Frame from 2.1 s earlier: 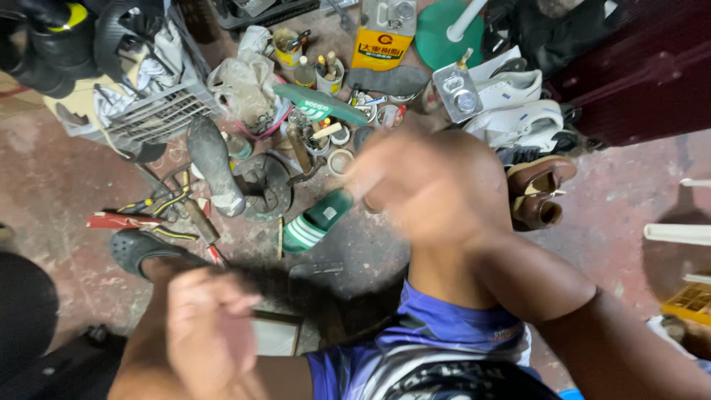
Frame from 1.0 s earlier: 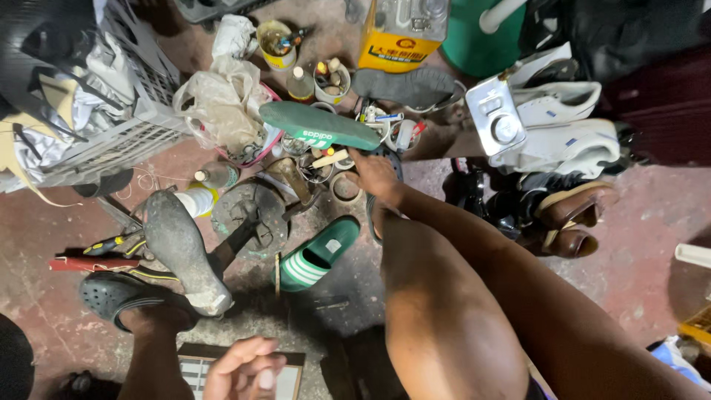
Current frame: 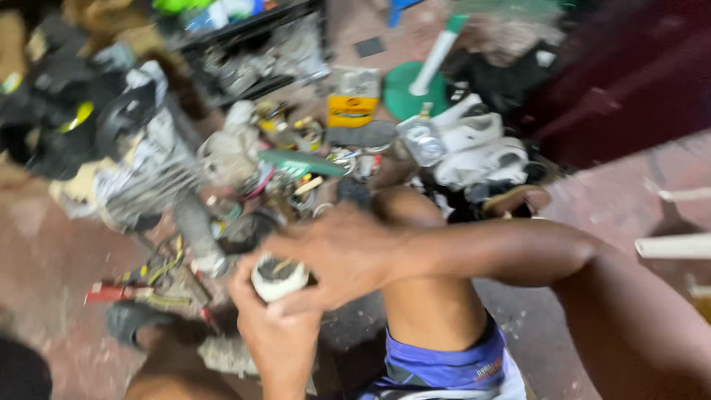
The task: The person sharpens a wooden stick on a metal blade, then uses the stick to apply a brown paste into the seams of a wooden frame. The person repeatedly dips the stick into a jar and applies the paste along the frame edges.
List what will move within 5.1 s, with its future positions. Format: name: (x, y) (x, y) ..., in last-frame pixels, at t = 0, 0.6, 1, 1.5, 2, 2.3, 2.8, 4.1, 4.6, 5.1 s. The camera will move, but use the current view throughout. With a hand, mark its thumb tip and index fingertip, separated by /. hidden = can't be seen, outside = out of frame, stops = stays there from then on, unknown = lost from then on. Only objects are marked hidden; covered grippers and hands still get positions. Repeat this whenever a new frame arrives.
small glass jar of brown paste: (278, 296) (325, 320) (308, 307) (290, 301) (273, 274) (280, 259) (289, 255) (288, 265) (283, 270) (286, 280)
white jar lid with dark centre: (279, 276) (425, 84) (420, 150) stops
wooden box with glass lid and red base: (228, 356) (228, 356) (228, 356) (228, 356) (228, 356) (228, 356) (228, 356) outside outside outside
thin wooden stick: hidden (456, 92) (410, 143) (353, 205) (298, 267) (295, 248) (294, 241) (290, 252) (284, 258) (292, 265)
left hand: (319, 288)/(264, 256) (357, 332)/(334, 292) (337, 311)/(307, 276) (319, 317)/(237, 281) outside (134, 399)/outside (173, 370)/(149, 393) outside/(167, 397) outside/(157, 394) outside
right hand: (288, 316)/(276, 260) (419, 112)/(436, 60) (406, 161)/(419, 126) (357, 278)/(344, 230) (275, 304)/(255, 265) (284, 282)/(263, 248) (292, 276)/(270, 240) (291, 287)/(266, 250) (285, 293)/(260, 257) (286, 307)/(260, 265)

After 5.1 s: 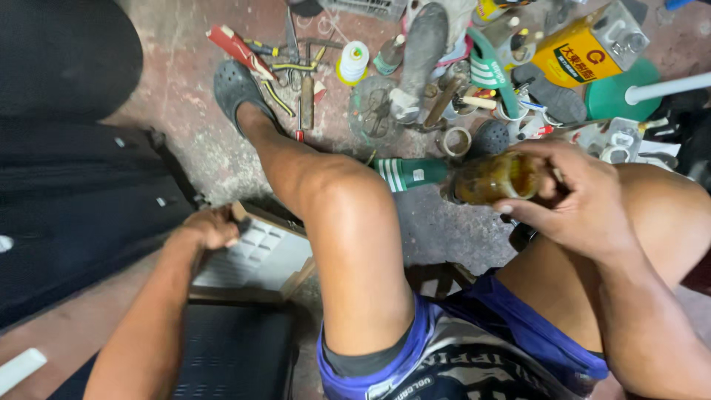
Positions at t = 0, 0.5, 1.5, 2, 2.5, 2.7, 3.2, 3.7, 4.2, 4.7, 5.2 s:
small glass jar of brown paste: (495, 179) (497, 203) (460, 250) (453, 256) stops
wooden box with glass lid and red base: (251, 256) (269, 265) outside outside (338, 399) outside outside outside outside outside outside
thin wooden stick: (559, 176) hidden hidden hidden (549, 296) (538, 304) (540, 273) (488, 280) (469, 268) (492, 263) (515, 259)
left hand: (238, 230)/(233, 206) (161, 294)/(151, 208) outside/(298, 382) unknown
right hand: (497, 206)/(513, 148) (515, 252)/(532, 182) (472, 295)/(480, 244) (475, 301)/(485, 249) (533, 295)/(513, 288) (549, 310)/(521, 294) (529, 279)/(528, 265) (506, 295)/(498, 285) (482, 280)/(474, 268) (475, 280)/(466, 265) (527, 259)/(513, 254)

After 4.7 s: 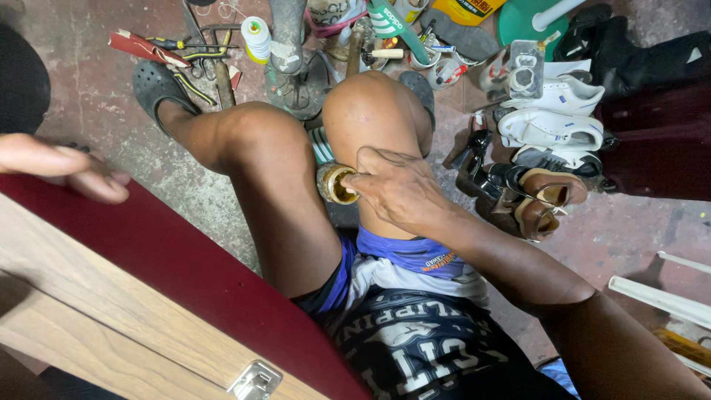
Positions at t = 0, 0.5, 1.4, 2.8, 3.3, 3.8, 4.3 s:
wooden box with glass lid and red base: (167, 306) (162, 301) (166, 291) (213, 317) (211, 317) (212, 319) (232, 304)
thin wooden stick: (367, 175) (386, 166) hidden (359, 319) (324, 328) (317, 335) (277, 335)
left hand: (57, 239)/(104, 167) (46, 229)/(104, 170) (42, 199)/(98, 176) (70, 188)/(126, 126) (69, 190)/(125, 127) (74, 188)/(121, 128) (87, 165)/(118, 139)
right hand: (358, 195)/(346, 183) (394, 162)/(386, 163) (352, 191)/(347, 183) (351, 318)/(350, 318) (332, 334)/(335, 315) (320, 335)/(327, 323) (307, 353)/(303, 341)

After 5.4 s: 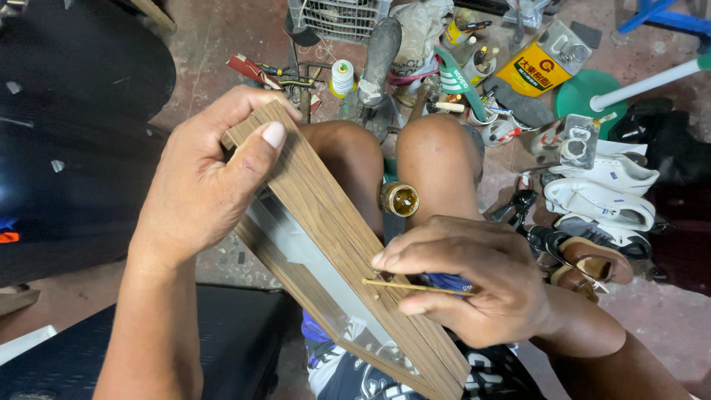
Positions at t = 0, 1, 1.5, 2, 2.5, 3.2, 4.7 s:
wooden box with glass lid and red base: (339, 253) (343, 253) (347, 253) (345, 253) (349, 241) (355, 236) (348, 257)
thin wooden stick: (417, 288) (403, 264) (405, 268) (402, 273) (417, 236) (406, 239) (405, 288)
left hand: (279, 133)/(289, 126) (279, 125)/(290, 119) (284, 126)/(294, 120) (279, 126)/(288, 120) (302, 108)/(296, 108) (318, 101)/(306, 100) (280, 118)/(296, 115)
right hand: (397, 313)/(398, 263) (440, 268)/(441, 261) (428, 274)/(436, 266) (420, 285)/(428, 270) (441, 256)/(436, 242) (448, 263)/(417, 229) (463, 265)/(456, 210)

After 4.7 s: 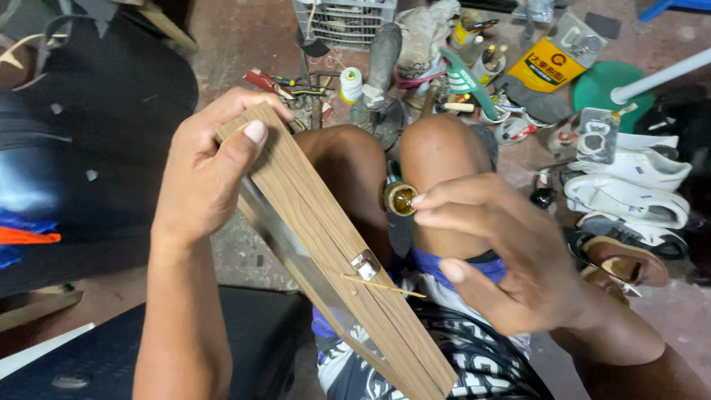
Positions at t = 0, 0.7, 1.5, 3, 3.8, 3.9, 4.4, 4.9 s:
wooden box with glass lid and red base: (333, 258) (340, 250) (359, 240) (342, 241) (349, 236) stops
thin wooden stick: (384, 287) (384, 287) (384, 287) (368, 249) (381, 251) (379, 250) (385, 254) (382, 264)
left hand: (262, 129)/(282, 126) (293, 63)/(336, 101) (334, 32)/(372, 78) (344, 259)/(323, 230) stops
right hand: (443, 264)/(431, 210) (381, 295)/(379, 275) (393, 268)/(386, 231) (362, 254)/(358, 239) (371, 251)/(372, 240) (373, 257)/(379, 241) (369, 257)/(374, 245) (374, 263)/(369, 249)

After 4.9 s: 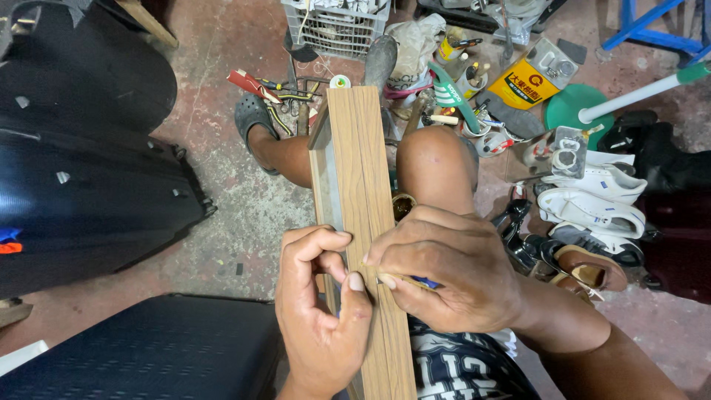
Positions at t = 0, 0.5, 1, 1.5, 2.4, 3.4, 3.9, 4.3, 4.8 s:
wooden box with glass lid and red base: (359, 247) (362, 252) (361, 257) (323, 263) (318, 217) (321, 192) (314, 192) (309, 192) (302, 193)
thin wooden stick: (398, 276) (397, 275) (444, 207) (417, 216) (492, 214) (430, 214) (438, 215) (450, 211) (419, 210)
left hand: (355, 274)/(340, 239) (359, 276)/(341, 237) (369, 299)/(318, 256) (364, 314)/(279, 266) (331, 305)/(265, 268) (333, 303)/(282, 252) unknown
right hand: (387, 274)/(387, 260) (384, 275)/(384, 258) (434, 222)/(429, 209) (409, 234)/(402, 223) (484, 217)/(486, 210) (434, 218)/(429, 214) (442, 223)/(441, 215) (458, 211)/(449, 212) (428, 218)/(428, 210)

